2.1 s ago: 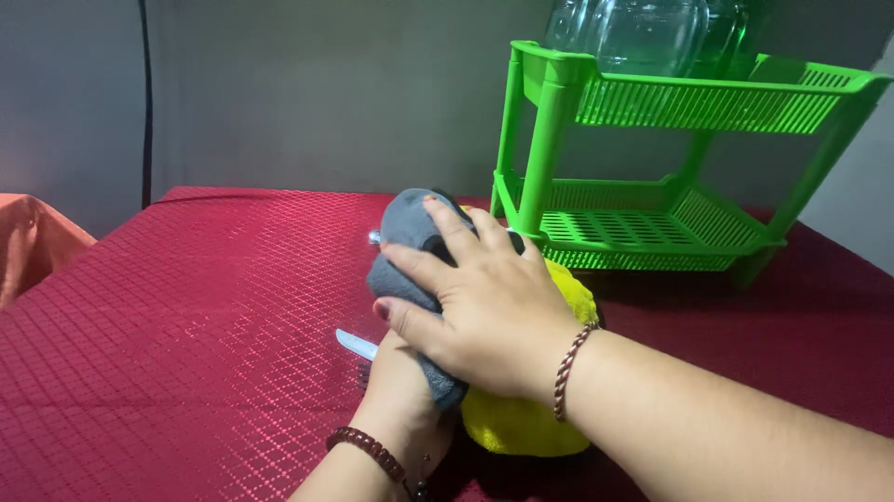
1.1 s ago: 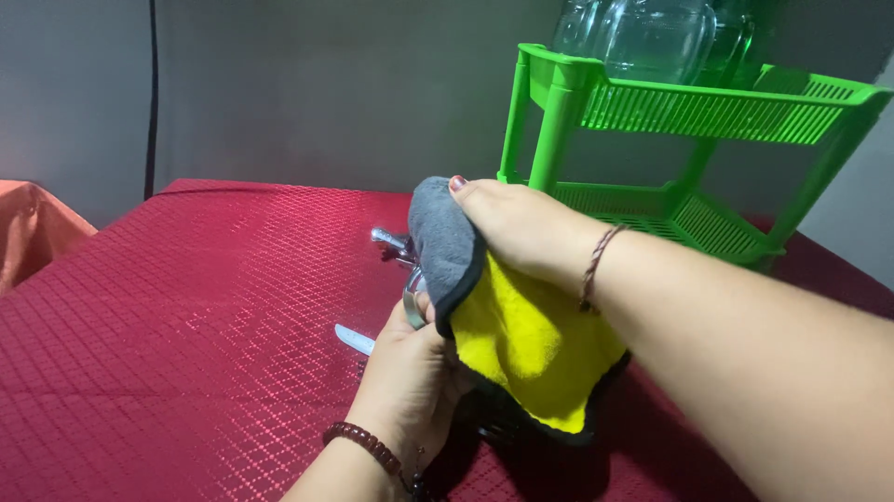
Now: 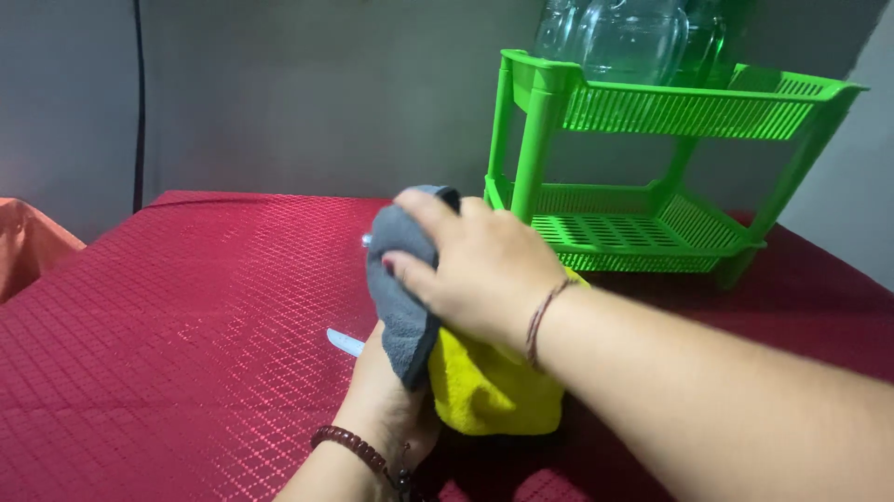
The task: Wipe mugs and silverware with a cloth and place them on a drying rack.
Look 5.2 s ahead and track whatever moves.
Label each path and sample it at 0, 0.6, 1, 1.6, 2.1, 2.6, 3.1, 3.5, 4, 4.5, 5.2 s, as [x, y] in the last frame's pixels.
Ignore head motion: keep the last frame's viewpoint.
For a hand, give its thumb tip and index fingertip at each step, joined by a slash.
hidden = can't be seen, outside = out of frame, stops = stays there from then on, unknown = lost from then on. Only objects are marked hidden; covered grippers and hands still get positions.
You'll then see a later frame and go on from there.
clear glass mug with handle: hidden hidden hidden hidden hidden [412, 281] [415, 277] [411, 271] [404, 263] hidden hidden
yellow and gray cloth: [464, 318] [463, 315] [473, 314] [462, 324] [459, 308] [490, 320] [495, 320] [471, 316] [482, 313] [478, 296] [478, 300]
left hand: [428, 282]/[459, 280] [428, 282]/[458, 278] [428, 285]/[463, 286] [449, 312]/[468, 300] [432, 292]/[465, 288] [442, 285]/[465, 274] [445, 307]/[445, 299] [411, 275]/[453, 273] [434, 277]/[461, 265] [446, 280]/[485, 276] [459, 282]/[474, 269]
right hand: [390, 256]/[403, 192] [392, 262]/[408, 189] [406, 261]/[415, 208] [394, 262]/[401, 228] [394, 238]/[405, 218] [447, 193]/[455, 222] [449, 224]/[457, 216] [424, 249]/[435, 212] [453, 205]/[453, 219] [407, 260]/[427, 188] [393, 249]/[422, 186]

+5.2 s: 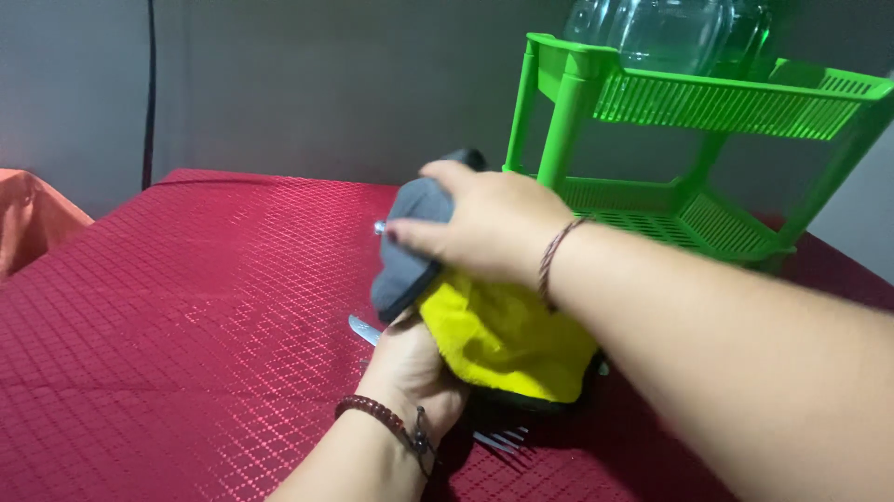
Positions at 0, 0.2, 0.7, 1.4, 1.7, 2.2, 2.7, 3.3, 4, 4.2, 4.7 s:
yellow and gray cloth: [485, 290] [473, 282] [500, 278] [475, 282] [462, 282] [469, 275] [513, 285] [515, 284] [495, 284] [475, 272] [481, 275]
left hand: [465, 271]/[480, 258] [468, 276]/[481, 259] [453, 255]/[475, 249] [458, 273]/[484, 264] [469, 282]/[488, 273] [464, 277]/[477, 265] [460, 269]/[482, 260] [460, 262]/[490, 259] [449, 257]/[478, 255] [441, 262]/[477, 258] [445, 268]/[465, 256]
right hand: [396, 234]/[428, 169] [415, 220]/[443, 183] [455, 167]/[472, 195] [425, 206]/[467, 196] [410, 238]/[426, 161] [403, 260]/[418, 177] [433, 187]/[441, 248] [421, 209]/[436, 220] [430, 203]/[455, 230] [413, 266]/[410, 170] [423, 205]/[448, 218]

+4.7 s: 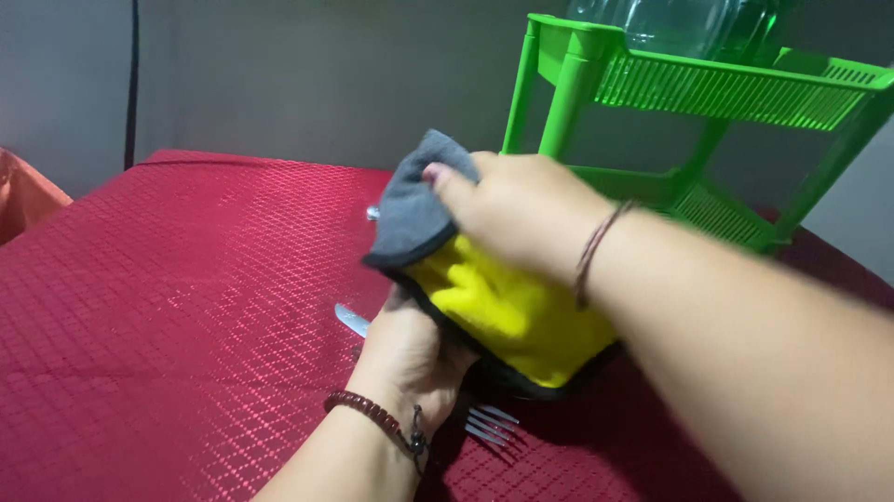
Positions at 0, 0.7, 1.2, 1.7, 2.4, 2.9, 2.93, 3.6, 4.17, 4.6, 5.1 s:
clear glass mug with handle: hidden [447, 236] [402, 239] [428, 241] [479, 235] [468, 233] [469, 234] [465, 224] [467, 232] [467, 221] [457, 213]
yellow and gray cloth: [482, 265] [550, 249] [475, 226] [482, 268] [513, 274] [507, 274] [508, 277] [498, 245] [494, 246] [480, 234] [486, 227]
left hand: [445, 258]/[465, 246] [452, 294]/[426, 274] [424, 284]/[429, 273] [446, 287]/[444, 277] [460, 289]/[463, 262] [455, 283]/[450, 266] [452, 282]/[449, 267] [432, 258]/[449, 251] [434, 260]/[456, 265] [433, 269]/[447, 262] [430, 264]/[440, 259]
right hand: [423, 192]/[448, 206] [558, 181]/[547, 166] [499, 264]/[484, 238] [493, 311]/[495, 267] [488, 263]/[439, 245] [481, 252]/[458, 231] [484, 241]/[459, 227] [513, 305]/[493, 253] [502, 247]/[477, 232] [498, 275]/[476, 247] [493, 248]/[471, 231]

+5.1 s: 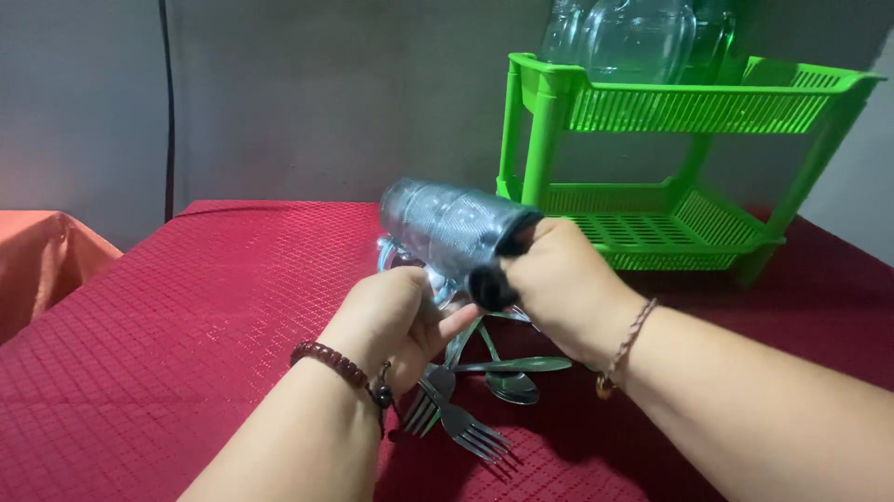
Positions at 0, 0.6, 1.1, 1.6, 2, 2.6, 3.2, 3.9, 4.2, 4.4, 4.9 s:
clear glass mug with handle: [451, 236] [458, 250] [429, 250] [457, 269] [451, 306] [443, 295] [439, 303] [450, 282] [413, 287] [409, 279] [411, 279]
yellow and gray cloth: [475, 247] [491, 259] [537, 200] [482, 228] [429, 222] [433, 225] [423, 248] [464, 256] [453, 247] [431, 247] [434, 247]
left hand: [430, 284]/[440, 278] [437, 292]/[445, 283] [412, 285]/[419, 283] [471, 281]/[464, 256] [460, 278]/[461, 264] [460, 282]/[473, 264] [456, 300]/[457, 282] [465, 328]/[450, 304] [457, 297]/[457, 281] [456, 301]/[451, 277] [426, 286]/[450, 277]
right hand: [482, 266]/[462, 251] [494, 264]/[483, 249] [552, 176]/[532, 147] [456, 207]/[466, 185] [403, 270]/[412, 222] [410, 247]/[417, 225] [403, 261]/[410, 223] [432, 235]/[457, 199] [415, 279]/[439, 231] [408, 273]/[428, 215] [381, 309]/[398, 245]

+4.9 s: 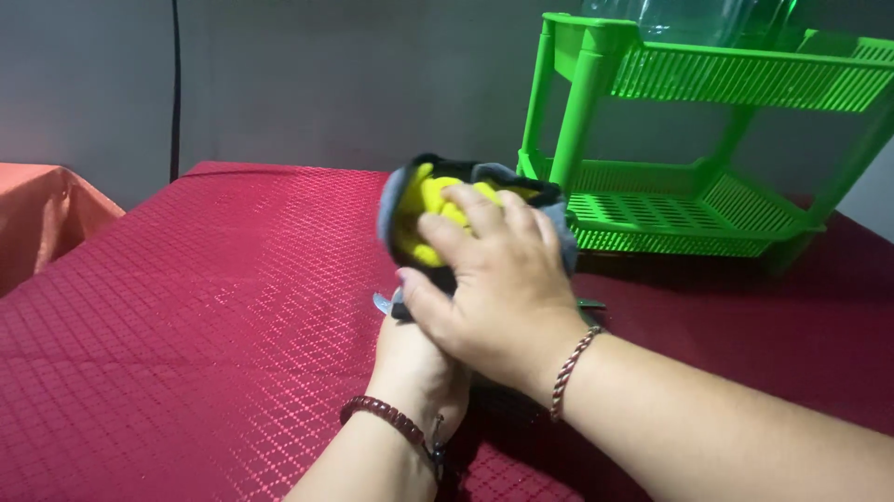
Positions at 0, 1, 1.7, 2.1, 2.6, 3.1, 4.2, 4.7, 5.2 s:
clear glass mug with handle: [432, 258] [436, 258] [426, 256] [455, 263] hidden hidden hidden [464, 280] [466, 274]
yellow and gray cloth: [464, 223] [454, 234] [454, 231] [468, 231] [423, 226] [448, 229] [456, 227] [452, 221] [456, 214]
left hand: [449, 265]/[474, 257] [462, 292]/[467, 260] [452, 278]/[468, 257] [458, 296]/[454, 271] [425, 275]/[460, 258] [401, 268]/[462, 246] [450, 279]/[461, 259] [467, 304]/[463, 261] [459, 295]/[459, 262]
right hand: [403, 287]/[425, 219] [424, 219]/[465, 209] [423, 229]/[455, 210] [440, 208]/[468, 192] [386, 246]/[409, 205] [365, 310]/[381, 227] [403, 257]/[429, 194] [413, 217]/[444, 197] [413, 207]/[442, 197]

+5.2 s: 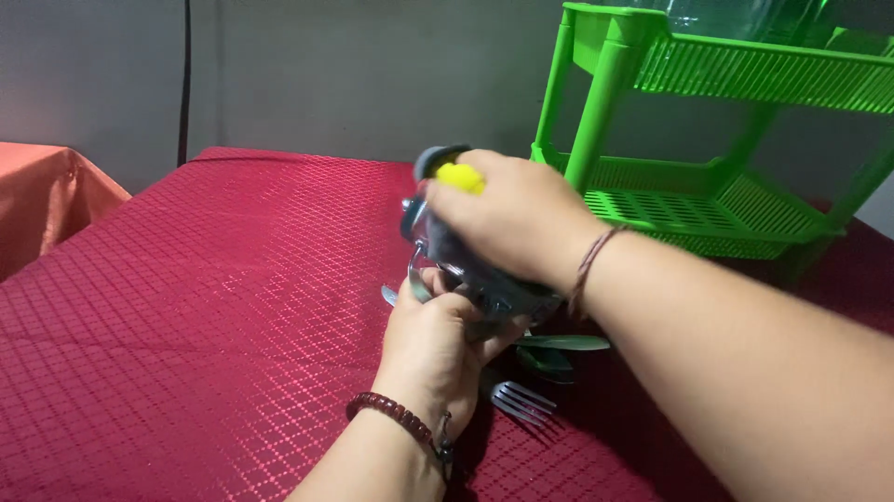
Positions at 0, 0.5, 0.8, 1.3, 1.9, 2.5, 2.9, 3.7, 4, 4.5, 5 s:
clear glass mug with handle: [472, 268] [463, 273] [457, 277] [474, 268] [468, 260] [431, 287] [442, 286] [462, 282] [469, 280] [482, 280] hidden
yellow and gray cloth: [464, 206] [451, 220] [456, 213] [476, 227] [467, 218] [447, 219] [462, 230] [436, 227] [457, 213] [454, 205] [427, 214]
left hand: [465, 289]/[465, 255] [432, 262]/[470, 241] [468, 300]/[463, 263] [475, 306]/[462, 264] [460, 297]/[452, 272] [455, 276]/[468, 245] [423, 252]/[465, 243] [435, 265]/[467, 253] [473, 304]/[464, 266] [476, 305]/[470, 261] [470, 276]/[474, 254]
right hand: [421, 197]/[450, 188] [398, 266]/[411, 205] [426, 223]/[457, 191] [433, 192]/[457, 194] [424, 189]/[443, 181] [416, 246]/[443, 185] [380, 291]/[393, 205] [392, 278]/[410, 195] [416, 225]/[446, 193] [412, 212]/[425, 193] [401, 256]/[408, 198]

